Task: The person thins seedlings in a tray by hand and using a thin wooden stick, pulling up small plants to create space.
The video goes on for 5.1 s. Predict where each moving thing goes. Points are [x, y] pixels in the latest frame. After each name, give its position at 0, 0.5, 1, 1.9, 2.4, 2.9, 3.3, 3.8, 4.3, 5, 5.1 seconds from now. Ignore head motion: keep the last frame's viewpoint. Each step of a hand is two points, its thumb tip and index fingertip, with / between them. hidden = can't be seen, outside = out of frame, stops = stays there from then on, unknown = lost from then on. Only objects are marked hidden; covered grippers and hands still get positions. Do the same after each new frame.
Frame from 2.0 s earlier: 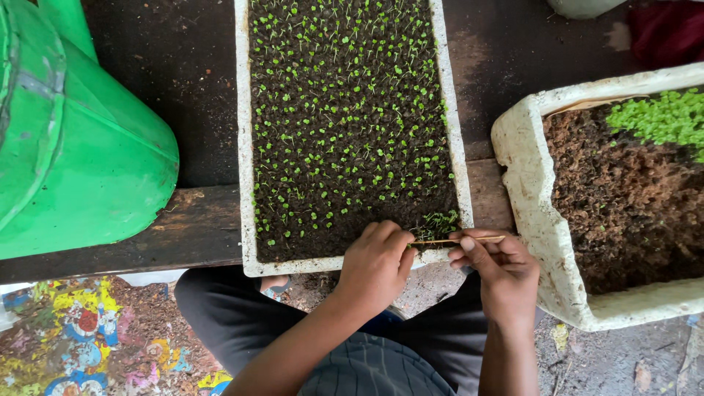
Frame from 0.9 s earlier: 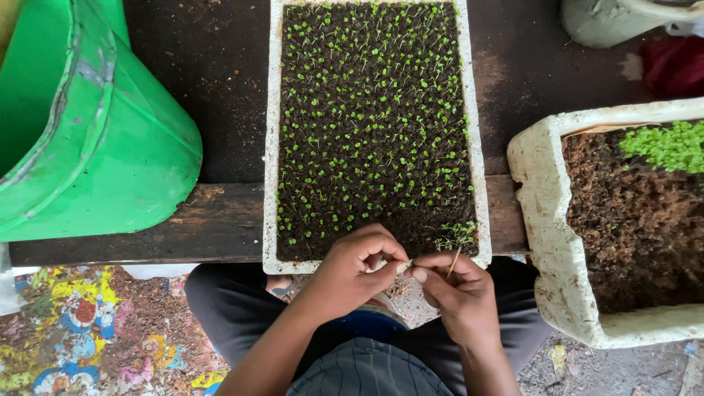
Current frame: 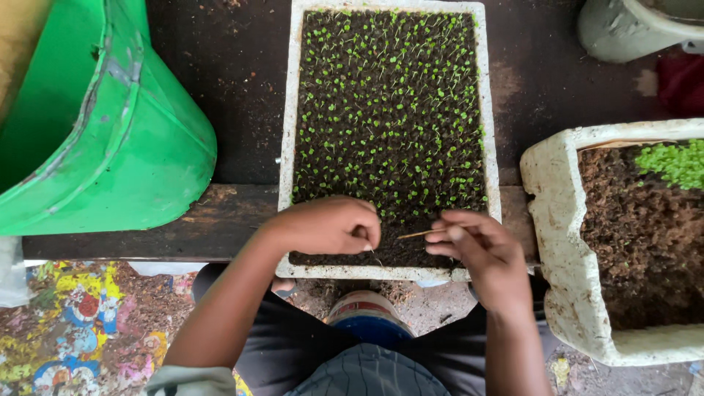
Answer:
thin wooden stick: [431, 231] [408, 214] [407, 214] [400, 215] [535, 252] [520, 265] [524, 263] [500, 263] [488, 261] [498, 250] [491, 253]
small green seedling: [373, 253] [372, 228] [372, 229] [372, 225] hidden hidden hidden hidden hidden hidden hidden
small green seedling: hidden hidden hidden hidden hidden hidden [446, 244] [446, 248] [456, 257] [435, 244] [428, 241]
left hand: [367, 238]/[373, 244] [366, 220]/[366, 230] [369, 215]/[367, 227] [345, 215]/[350, 220] [421, 256]/[423, 255] [444, 253]/[441, 248] [435, 241]/[435, 245] [438, 246]/[435, 247] [449, 259]/[449, 259] [418, 243]/[427, 238] [410, 240]/[417, 234]
right hand: [456, 233]/[443, 218] [414, 214]/[412, 206] [413, 214]/[411, 205] [399, 217]/[398, 214] [544, 256]/[549, 246] [532, 273]/[535, 262] [535, 270]/[538, 260] [478, 269]/[471, 257] [461, 267]/[459, 260] [472, 246]/[473, 241] [468, 245]/[467, 239]

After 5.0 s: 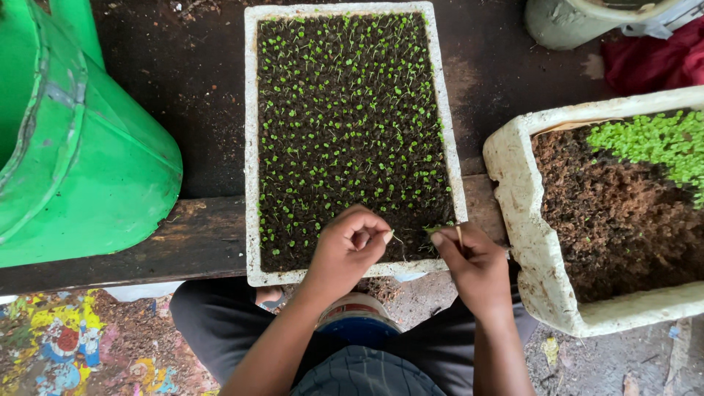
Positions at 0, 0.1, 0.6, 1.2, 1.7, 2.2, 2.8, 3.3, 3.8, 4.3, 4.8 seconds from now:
thin wooden stick: [460, 239] [454, 242] [447, 229] [386, 212] [388, 210] [388, 210] [384, 216] [385, 215] [434, 205] [438, 207] [420, 206]
small green seedling: [397, 239] [390, 237] [342, 221] [353, 222] [353, 223] [354, 223] [354, 225] [354, 223] hidden hidden hidden
small green seedling: hidden hidden hidden hidden hidden hidden hidden hidden [388, 223] [390, 221] [336, 211]
left hand: [382, 239]/[389, 233] [374, 237]/[380, 231] [333, 219]/[336, 216] [347, 213]/[338, 222] [349, 213]/[339, 221] [350, 215]/[341, 222] [351, 218]/[350, 225] [348, 215]/[345, 222] [383, 231]/[375, 227] [382, 222]/[379, 225] [328, 204]/[333, 208]
right hand: [435, 237]/[436, 232] [432, 237]/[431, 231] [458, 219]/[434, 207] [392, 209]/[388, 203] [394, 207]/[390, 201] [395, 207]/[391, 200] [387, 215]/[384, 208] [387, 213]/[388, 212] [444, 200]/[444, 195] [449, 202]/[450, 195] [429, 201]/[427, 194]

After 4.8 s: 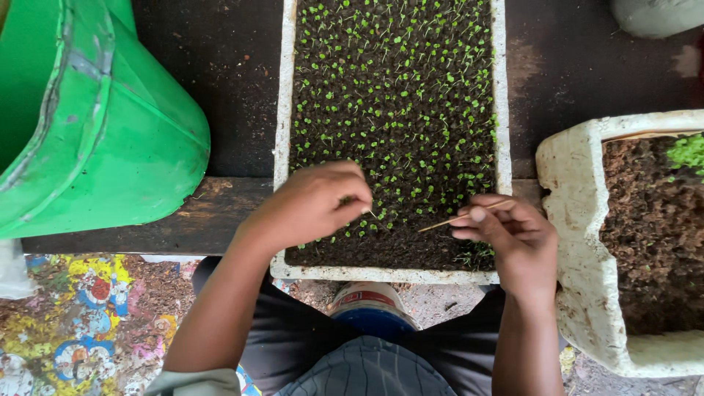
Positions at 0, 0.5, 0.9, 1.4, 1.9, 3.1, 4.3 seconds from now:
thin wooden stick: [464, 216] [441, 207] [443, 207] [437, 210] [430, 215] [562, 247] [459, 204]
small green seedling: [373, 215] [401, 227] [402, 226] [403, 226] [405, 226] hidden hidden
left hand: [364, 205]/[369, 210] [397, 219]/[388, 226] [398, 215]/[391, 226] [398, 218]/[393, 226] [380, 216]/[377, 223] [456, 234]/[453, 237] [409, 214]/[402, 223]
right hand: [476, 212]/[474, 202] [446, 202]/[444, 195] [450, 202]/[446, 194] [440, 205]/[437, 199] [430, 214]/[431, 210] [576, 249]/[577, 242] [466, 202]/[464, 195]

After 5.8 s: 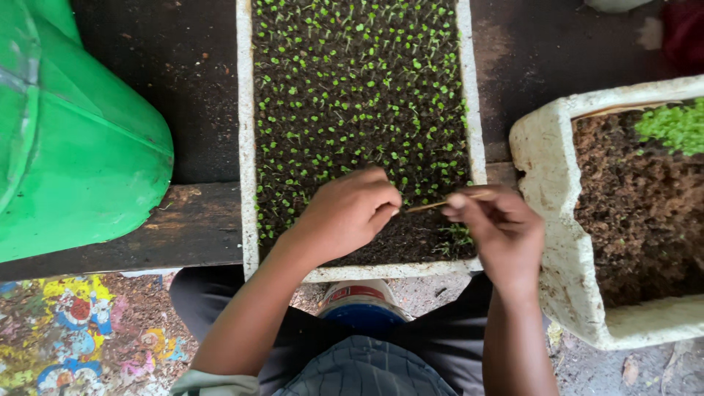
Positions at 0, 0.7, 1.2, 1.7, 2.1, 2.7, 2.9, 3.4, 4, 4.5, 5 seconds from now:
thin wooden stick: [449, 202] [529, 228] [526, 226] [459, 214] [428, 205] [428, 205] [428, 205] [424, 208] [420, 217] [540, 248] [506, 241]
small green seedling: hidden hidden [439, 224] [386, 226] [389, 228] [391, 226] [391, 227] [388, 223] [388, 221] hidden hidden
left hand: [389, 209]/[390, 215] [443, 223]/[454, 229] [438, 218]/[436, 223] [383, 210]/[384, 216] [385, 211]/[383, 220] [385, 209]/[385, 218] [385, 209]/[383, 219] [382, 213]/[383, 221] [356, 219]/[360, 220] [433, 249]/[431, 249] [443, 236]/[449, 228]
right hand: [452, 202]/[456, 197] [545, 226]/[547, 221] [541, 226]/[543, 218] [476, 208]/[474, 201] [438, 200]/[434, 194] [439, 199]/[434, 193] [439, 198]/[434, 193] [432, 201]/[429, 198] [425, 216]/[428, 212] [553, 253]/[555, 244] [517, 244]/[522, 234]

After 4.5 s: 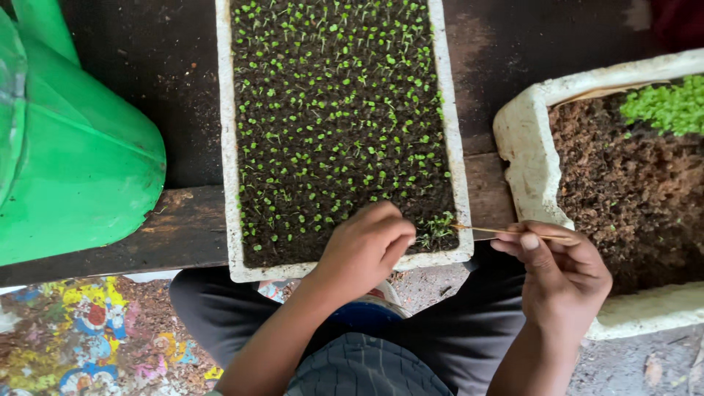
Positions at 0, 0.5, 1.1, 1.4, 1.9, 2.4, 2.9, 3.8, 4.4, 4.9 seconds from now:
thin wooden stick: [513, 233] [483, 228] [479, 228] [481, 231] [458, 220] [288, 236] [239, 236] [230, 242] [429, 235] [517, 248]
small green seedling: hidden hidden [426, 230] [400, 220] [249, 236] [243, 248] [237, 258] [218, 257] hidden hidden
left hand: [408, 239]/[407, 238] [420, 227]/[427, 219] [416, 224]/[422, 225] [385, 220]/[393, 219] [240, 240]/[245, 240] [220, 267]/[226, 268] [231, 253]/[230, 258] [202, 251]/[214, 253] [309, 271]/[316, 272] [422, 238]/[426, 236]
right hand: [525, 237]/[527, 228] [493, 231]/[498, 221] [493, 231]/[494, 221] [494, 232]/[499, 224] [476, 221]/[473, 212] [298, 233]/[296, 219] [243, 232]/[237, 223] [234, 239]/[225, 237] [442, 235]/[443, 233] [533, 251]/[534, 244]

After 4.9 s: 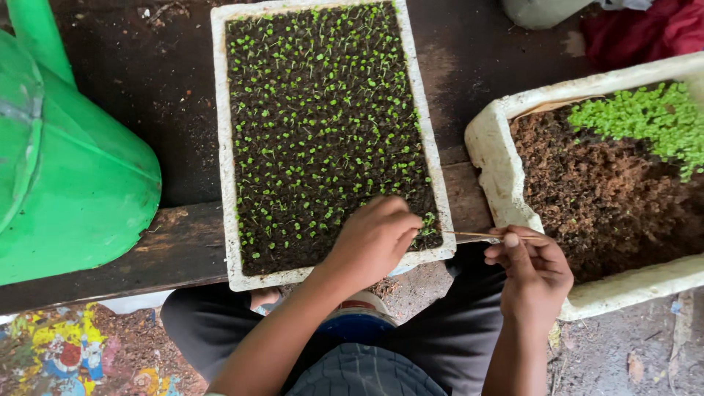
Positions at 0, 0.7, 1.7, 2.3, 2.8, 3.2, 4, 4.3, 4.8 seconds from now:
thin wooden stick: [497, 236] [507, 242] [440, 264] [409, 251] [280, 248] [269, 250] [267, 251] [264, 254] [258, 259]
small green seedling: hidden hidden [395, 253] [241, 251] [232, 266] [235, 262] [236, 260] [240, 260] [244, 257]
left hand: [413, 233]/[417, 231] [426, 219]/[422, 230] [386, 248]/[385, 248] [227, 241]/[228, 241] [223, 260]/[226, 256] [230, 256]/[229, 255] [231, 250]/[232, 252] [233, 253]/[234, 257] [236, 258]/[236, 262]
right hand: [512, 237]/[512, 232] [525, 242]/[525, 237] [403, 266]/[403, 257] [400, 259]/[379, 256] [284, 251]/[276, 243] [271, 254]/[264, 247] [269, 253]/[264, 246] [264, 256]/[257, 252] [260, 260]/[256, 254]

